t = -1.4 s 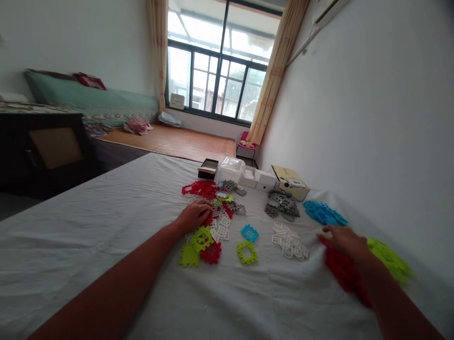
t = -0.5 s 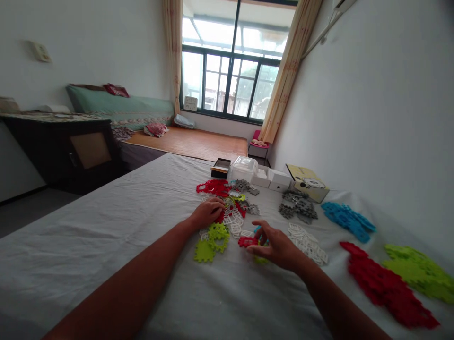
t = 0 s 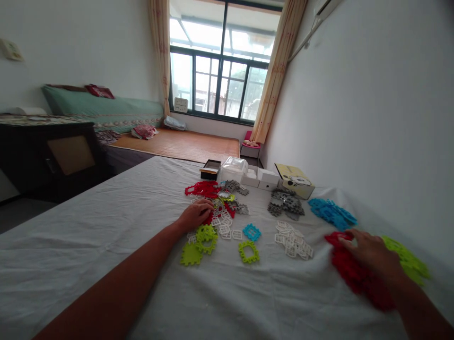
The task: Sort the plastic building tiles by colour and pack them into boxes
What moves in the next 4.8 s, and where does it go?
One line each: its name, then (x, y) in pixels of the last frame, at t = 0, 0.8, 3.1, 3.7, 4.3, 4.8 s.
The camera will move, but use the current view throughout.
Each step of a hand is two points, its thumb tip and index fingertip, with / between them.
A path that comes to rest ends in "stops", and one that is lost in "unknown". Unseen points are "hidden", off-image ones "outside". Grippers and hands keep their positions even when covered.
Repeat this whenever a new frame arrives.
grey toothed tile: hidden hidden (235, 205) (221, 211) (229, 215) (288, 201)
right hand: (339, 236)/(344, 235) (261, 237)/(248, 220) unknown

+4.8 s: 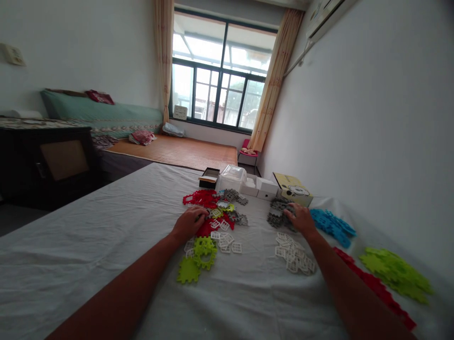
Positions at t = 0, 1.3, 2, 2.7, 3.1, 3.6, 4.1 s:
grey toothed tile: (241, 219) (234, 224) (243, 223) (274, 210) hidden hidden hidden
small red toothed tile: (230, 222) (230, 222) (230, 222) (230, 222) (230, 222) (232, 222) (241, 218)
right hand: (286, 212)/(286, 207) (232, 227)/(229, 223) (251, 219)/(248, 212) (275, 206)/(275, 204) (267, 208)/(265, 202) (235, 232)/(232, 225) (247, 217)/(244, 217)

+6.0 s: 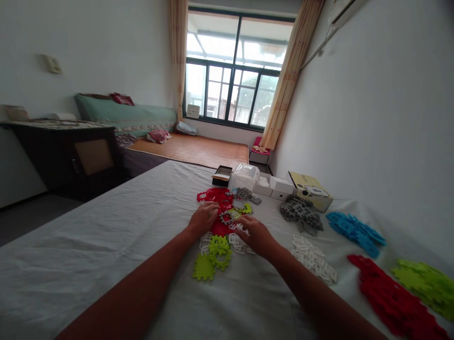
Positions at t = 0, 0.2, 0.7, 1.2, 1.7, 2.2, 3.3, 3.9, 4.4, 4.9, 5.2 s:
red square tile: (221, 229) (221, 229) (222, 227) (283, 211) (303, 217) hidden hidden hidden hidden hidden hidden
grey ring-shaped tile: (226, 218) (226, 218) (226, 218) (226, 218) (226, 218) (226, 218) (290, 209) hidden hidden hidden hidden
white window tile: hidden hidden hidden (252, 245) (252, 245) (252, 245) (252, 245) (251, 244) (278, 236) hidden hidden
right hand: (236, 232)/(233, 225) (225, 236)/(217, 230) (228, 233)/(224, 230) (288, 208)/(286, 206) (310, 213)/(306, 211) (367, 254)/(366, 256) (294, 203)/(296, 199) (252, 245)/(247, 246) (276, 234)/(270, 229) (264, 243)/(257, 242) (268, 241)/(261, 240)

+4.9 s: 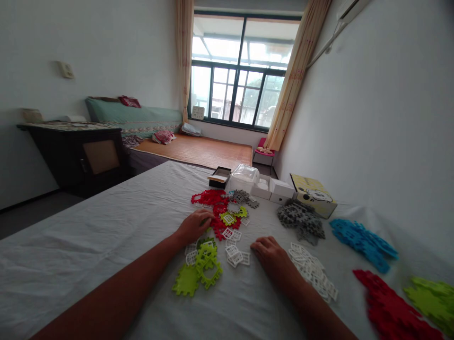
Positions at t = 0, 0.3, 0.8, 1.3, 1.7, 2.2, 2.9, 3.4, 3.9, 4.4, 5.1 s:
white window tile: (235, 258) (235, 258) (235, 258) (237, 259) (264, 255) hidden hidden hidden hidden hidden hidden
white window tile: (245, 258) (245, 258) (245, 258) (245, 258) (245, 258) (245, 258) (244, 260) (278, 253) hidden hidden hidden
white window tile: hidden hidden hidden hidden (236, 251) (236, 251) (236, 251) (236, 251) (237, 255) (260, 256) (270, 253)
right hand: (257, 251)/(250, 250) (262, 250)/(254, 248) (272, 245)/(265, 239) (245, 264)/(237, 258) (257, 250)/(253, 250) (249, 265)/(242, 249) (251, 264)/(239, 259) (271, 246)/(273, 252) (241, 269)/(233, 261) (256, 252)/(254, 255) (268, 251)/(264, 247)

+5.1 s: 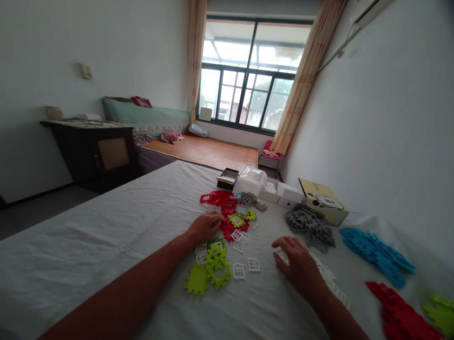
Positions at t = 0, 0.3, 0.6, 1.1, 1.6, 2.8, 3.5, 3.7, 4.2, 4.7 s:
white arched window tile: (253, 264) (253, 264) (252, 264) (266, 259) hidden hidden hidden hidden hidden hidden
white arched window tile: (238, 271) (238, 271) (238, 271) (238, 271) (238, 271) hidden (291, 257) hidden hidden hidden
white window tile: (238, 247) (238, 247) (238, 247) (238, 247) (238, 247) (238, 247) (238, 247) (238, 247) (247, 257) (250, 260)
right hand: (277, 254)/(273, 251) (269, 258)/(261, 257) (251, 270)/(243, 260) (268, 256)/(257, 251) (274, 265)/(275, 268) (248, 269)/(240, 265) (285, 253)/(284, 256) (268, 254)/(262, 248) (251, 267)/(243, 262) (253, 265)/(246, 258)

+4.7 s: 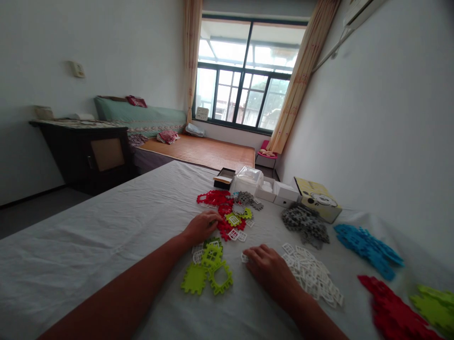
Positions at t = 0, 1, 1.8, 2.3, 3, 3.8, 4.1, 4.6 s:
lime green square frame tile: (221, 277) (221, 277) (231, 269) (236, 269) stops
white window tile: (242, 236) (242, 236) (242, 236) (242, 237) (255, 265) hidden hidden hidden
white window tile: (233, 234) (233, 234) (233, 234) (233, 234) (233, 234) (234, 235) (241, 244) (249, 256)
right hand: (250, 263)/(243, 256) (237, 277)/(229, 250) (243, 272)/(233, 263) (244, 255)/(239, 238) (256, 271)/(246, 268) (242, 263)/(234, 241) (244, 262)/(238, 246) (254, 264)/(246, 261)

